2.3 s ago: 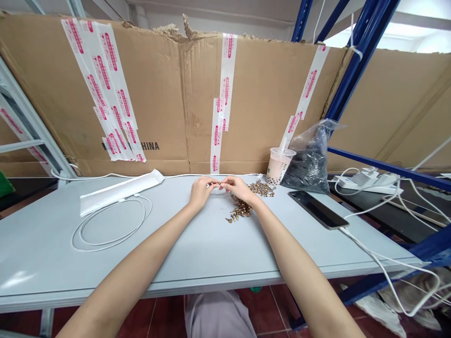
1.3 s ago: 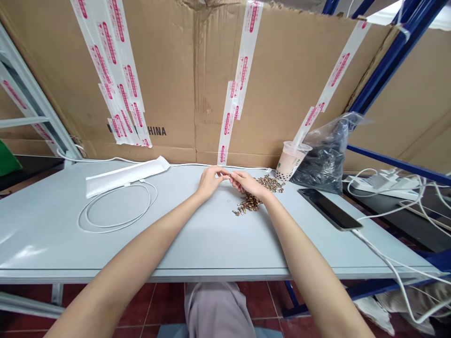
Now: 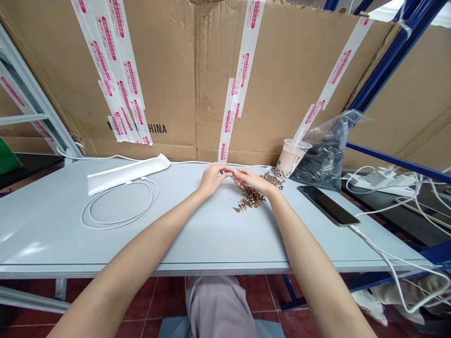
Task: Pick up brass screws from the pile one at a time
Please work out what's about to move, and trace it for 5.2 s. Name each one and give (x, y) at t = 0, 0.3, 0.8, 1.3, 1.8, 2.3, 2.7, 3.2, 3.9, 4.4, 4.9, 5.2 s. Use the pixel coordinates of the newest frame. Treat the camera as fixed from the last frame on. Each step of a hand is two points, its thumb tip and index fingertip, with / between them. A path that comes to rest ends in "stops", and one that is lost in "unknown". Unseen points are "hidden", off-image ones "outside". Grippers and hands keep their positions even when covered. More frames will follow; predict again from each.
left hand: (232, 173)/(233, 173) (234, 173)/(234, 172) (235, 173)/(235, 172) (234, 173)/(234, 173) (234, 173)/(234, 173) (233, 177)/(234, 172) (222, 176)/(222, 172) (220, 183)/(220, 182) (223, 182)/(220, 182) (226, 173)/(225, 175) (232, 169)/(229, 171) (232, 171)/(231, 170)
right hand: (234, 170)/(236, 180) (234, 169)/(238, 180) (236, 166)/(240, 179) (236, 168)/(238, 178) (234, 170)/(236, 178) (234, 173)/(235, 180) (257, 177)/(259, 175) (244, 186)/(242, 185) (235, 180)/(235, 177) (233, 177)/(235, 175) (232, 173)/(236, 172) (234, 171)/(233, 167)

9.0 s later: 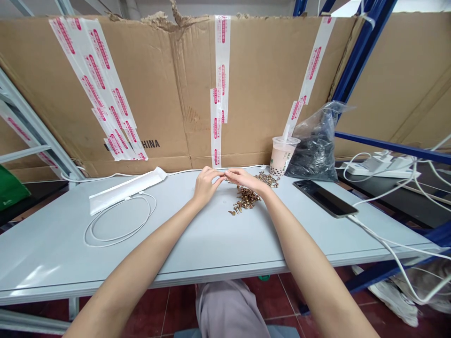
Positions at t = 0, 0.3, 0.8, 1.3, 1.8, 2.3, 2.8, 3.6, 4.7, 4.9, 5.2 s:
small brass screw: hidden hidden hidden hidden hidden hidden hidden hidden (228, 187) (223, 183) (223, 179)
left hand: (226, 178)/(227, 175) (226, 178)/(226, 176) (225, 178)/(226, 176) (225, 178)/(224, 176) (225, 179)/(225, 177) (226, 185)/(226, 182) (227, 202)/(227, 200) (224, 193)/(224, 195) (224, 188)/(224, 189) (221, 177)/(221, 179) (223, 176)/(223, 179)
right hand: (226, 172)/(232, 181) (225, 170)/(233, 180) (224, 171)/(231, 180) (223, 171)/(232, 181) (224, 172)/(230, 182) (229, 181)/(232, 184) (240, 199)/(238, 194) (237, 190)/(235, 191) (230, 189)/(230, 188) (225, 184)/(225, 183) (224, 180)/(226, 179)

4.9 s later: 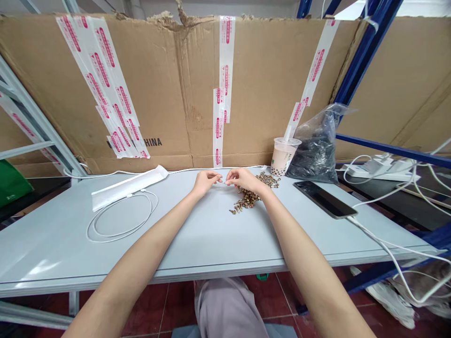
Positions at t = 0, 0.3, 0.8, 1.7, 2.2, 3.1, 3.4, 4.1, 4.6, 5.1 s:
small brass screw: (224, 182) (224, 178) (225, 175) (224, 172) (223, 171) (225, 173) stops
right hand: (226, 183)/(227, 183) (225, 179)/(227, 178) (226, 176)/(229, 175) (225, 171)/(225, 175) (225, 168)/(225, 173) (226, 168)/(233, 179) (226, 170)/(230, 178) stops

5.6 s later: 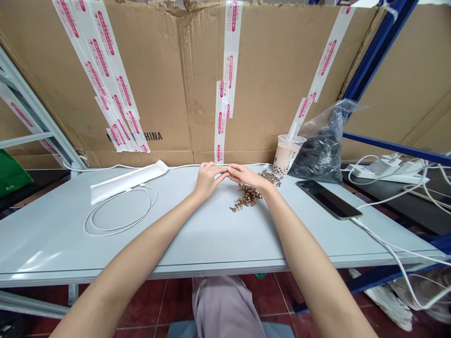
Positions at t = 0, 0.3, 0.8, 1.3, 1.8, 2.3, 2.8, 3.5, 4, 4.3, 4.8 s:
small brass screw: hidden hidden hidden hidden hidden hidden (222, 179) (221, 173) (221, 172) (222, 169) (222, 169)
left hand: (228, 174)/(229, 172) (228, 176)/(229, 174) (227, 175)/(227, 174) (226, 179)/(226, 167) (224, 185)/(225, 186) (219, 183)/(219, 188) (218, 180)/(221, 180) (222, 173)/(221, 170) (222, 171)/(221, 168) (222, 169)/(223, 166) (222, 168)/(222, 167)
right hand: (226, 168)/(231, 176) (226, 167)/(234, 178) (226, 167)/(232, 179) (235, 174)/(238, 176) (239, 186)/(238, 184) (238, 186)/(239, 185) (224, 180)/(223, 180) (223, 174)/(225, 175) (222, 174)/(223, 174) (221, 170)/(222, 170) (224, 169)/(219, 169)

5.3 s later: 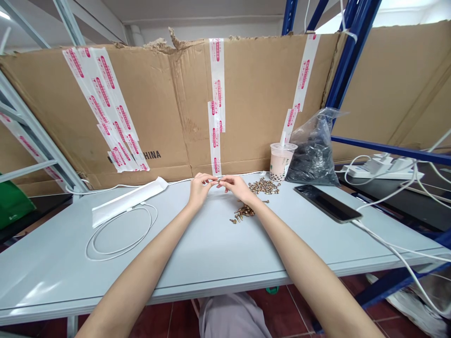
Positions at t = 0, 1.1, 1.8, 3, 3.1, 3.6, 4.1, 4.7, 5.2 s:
left hand: (218, 181)/(219, 180) (221, 184)/(221, 182) (219, 184)/(220, 183) (220, 186)/(221, 185) (219, 185)/(221, 185) (218, 185)/(220, 186) (219, 188)/(220, 189) (219, 189)/(219, 190) (218, 185)/(220, 184)
right hand: (220, 183)/(218, 185) (221, 182)/(225, 191) (221, 184)/(223, 189) (221, 181)/(226, 193) (220, 182)/(224, 193) (221, 184)/(222, 190) (220, 187)/(221, 192) (220, 188)/(221, 192) (218, 186)/(217, 185)

